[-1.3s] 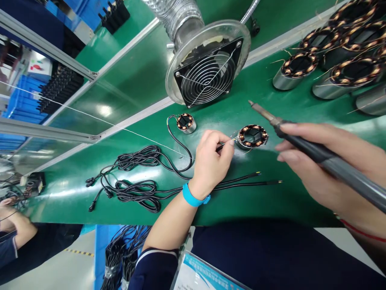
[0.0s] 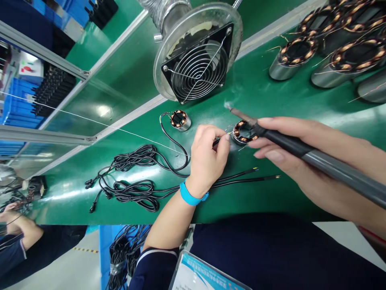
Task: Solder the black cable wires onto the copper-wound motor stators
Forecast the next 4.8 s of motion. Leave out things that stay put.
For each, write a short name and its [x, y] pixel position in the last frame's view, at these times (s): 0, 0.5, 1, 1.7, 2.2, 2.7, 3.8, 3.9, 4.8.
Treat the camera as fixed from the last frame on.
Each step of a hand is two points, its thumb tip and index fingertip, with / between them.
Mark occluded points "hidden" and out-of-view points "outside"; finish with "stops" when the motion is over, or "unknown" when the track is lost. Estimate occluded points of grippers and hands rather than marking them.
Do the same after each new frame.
soldering iron: [305, 153] [278, 145] [272, 145] [275, 147] [280, 146] [323, 182] [329, 188] [315, 182] [313, 144]
left hand: [225, 134]/[226, 142] [224, 135]/[227, 141] [228, 139]/[234, 137] [223, 141]/[227, 146] [221, 141]/[225, 145] [224, 142]/[227, 146] [224, 140]/[228, 144] [224, 140]/[228, 144] [230, 145]/[226, 145]
right hand: [262, 148]/[250, 125] [245, 138]/[238, 115] [242, 137]/[237, 113] [245, 144]/[233, 122] [249, 136]/[241, 110] [282, 168]/[277, 163] [289, 175]/[276, 171] [279, 166]/[271, 166] [262, 132]/[255, 105]

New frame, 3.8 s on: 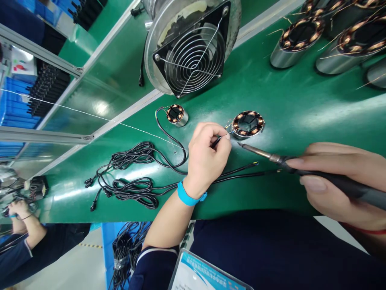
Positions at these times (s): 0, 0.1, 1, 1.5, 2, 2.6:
soldering iron: [335, 181] [320, 175] [318, 134] [275, 140] [269, 146] [282, 133]
copper-wound motor stator: [247, 126] [247, 126] [245, 126] [247, 137] [246, 139] [230, 135]
bundle of black cables: [133, 155] [133, 155] [128, 158] [128, 158] [128, 157] [124, 159]
left hand: [222, 135]/[226, 138] [222, 134]/[226, 138] [229, 139]/[225, 139] [235, 136]/[220, 143] [235, 126]/[226, 142] [207, 128]/[208, 134]
right hand: [292, 168]/[277, 165] [281, 159]/[272, 159] [262, 123]/[254, 94] [243, 139]/[232, 114] [242, 135]/[232, 122] [249, 127]/[243, 100]

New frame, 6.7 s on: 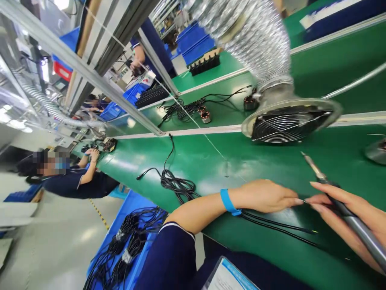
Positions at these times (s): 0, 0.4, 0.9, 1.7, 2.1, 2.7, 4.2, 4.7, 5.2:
soldering iron: hidden hidden hidden outside [335, 219] [324, 220] [331, 221] [348, 224] outside
copper-wound motor stator: hidden hidden hidden outside [306, 192] [299, 198] [302, 198] [313, 198] [331, 196]
left hand: [299, 206]/[288, 209] [185, 166]/[185, 166] [187, 185]/[190, 179] [243, 194]/[245, 202] [263, 187]/[263, 186] [283, 182]/[276, 186] [292, 189]/[276, 198] [292, 190]/[281, 194] [298, 218]/[290, 218]

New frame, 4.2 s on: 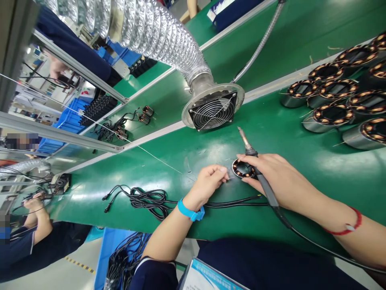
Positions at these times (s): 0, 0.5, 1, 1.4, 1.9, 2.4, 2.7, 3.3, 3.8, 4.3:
soldering iron: [262, 180] [272, 178] [305, 174] [291, 187] [276, 184] [275, 189] [298, 179] [313, 191] [308, 190] [304, 188]
copper-wound motor stator: [243, 168] [250, 165] [255, 161] [246, 162] [246, 162] [246, 162] [254, 161] stops
left hand: [232, 165]/[227, 177] [234, 166]/[228, 172] [243, 189]/[239, 190] [239, 185]/[229, 184] [224, 170]/[233, 185] [245, 186]/[241, 201] [234, 165]/[230, 169] [231, 160]/[231, 164] stops
right hand: [244, 173]/[238, 161] [251, 171]/[242, 157] [270, 166]/[261, 147] [250, 177]/[248, 154] [238, 177]/[239, 157] [239, 182]/[239, 162] [260, 166]/[253, 146] [277, 176]/[272, 176] [275, 178]/[267, 178] [271, 176]/[263, 169]

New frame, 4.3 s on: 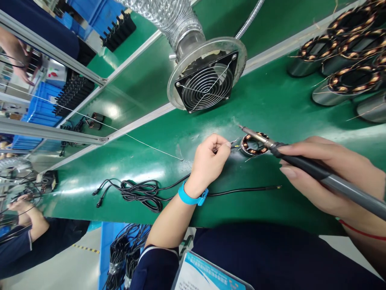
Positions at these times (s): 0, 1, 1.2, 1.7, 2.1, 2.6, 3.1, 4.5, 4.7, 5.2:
soldering iron: [323, 175] [274, 155] [275, 154] [319, 160] [331, 198] [326, 197] [328, 196] [279, 167] [277, 166] [280, 163]
left hand: [229, 144]/[228, 150] [228, 146]/[227, 150] [231, 145]/[232, 150] [232, 152]/[231, 157] [232, 152]/[231, 158] [232, 151]/[231, 157] [233, 152]/[232, 157] [233, 152]/[232, 158] [235, 152]/[235, 158] [235, 153]/[236, 159]
right hand: [277, 161]/[270, 153] [243, 147]/[239, 123] [243, 144]/[242, 119] [272, 148]/[267, 127] [288, 178]/[284, 182] [283, 178]/[280, 181] [284, 180]/[280, 177] [249, 151]/[242, 132] [248, 152]/[242, 131] [245, 155]/[245, 129]

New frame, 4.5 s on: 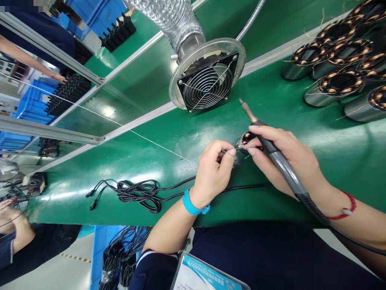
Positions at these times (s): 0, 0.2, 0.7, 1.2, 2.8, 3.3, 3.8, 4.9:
soldering iron: [279, 161] [277, 160] [279, 157] [280, 158] [324, 197] [320, 199] [322, 194] [280, 155]
left hand: [233, 149]/[233, 154] [235, 148]/[235, 155] [235, 149]/[237, 155] [232, 151]/[236, 157] [235, 156]/[236, 158] [236, 154]/[233, 156] [237, 153]/[233, 155] [241, 148]/[244, 151]
right hand: [248, 148]/[243, 129] [248, 148]/[243, 128] [245, 151]/[246, 125] [250, 152]/[242, 132] [283, 182]/[281, 184] [278, 182]/[276, 184] [277, 177]/[278, 176] [252, 144]/[240, 132]

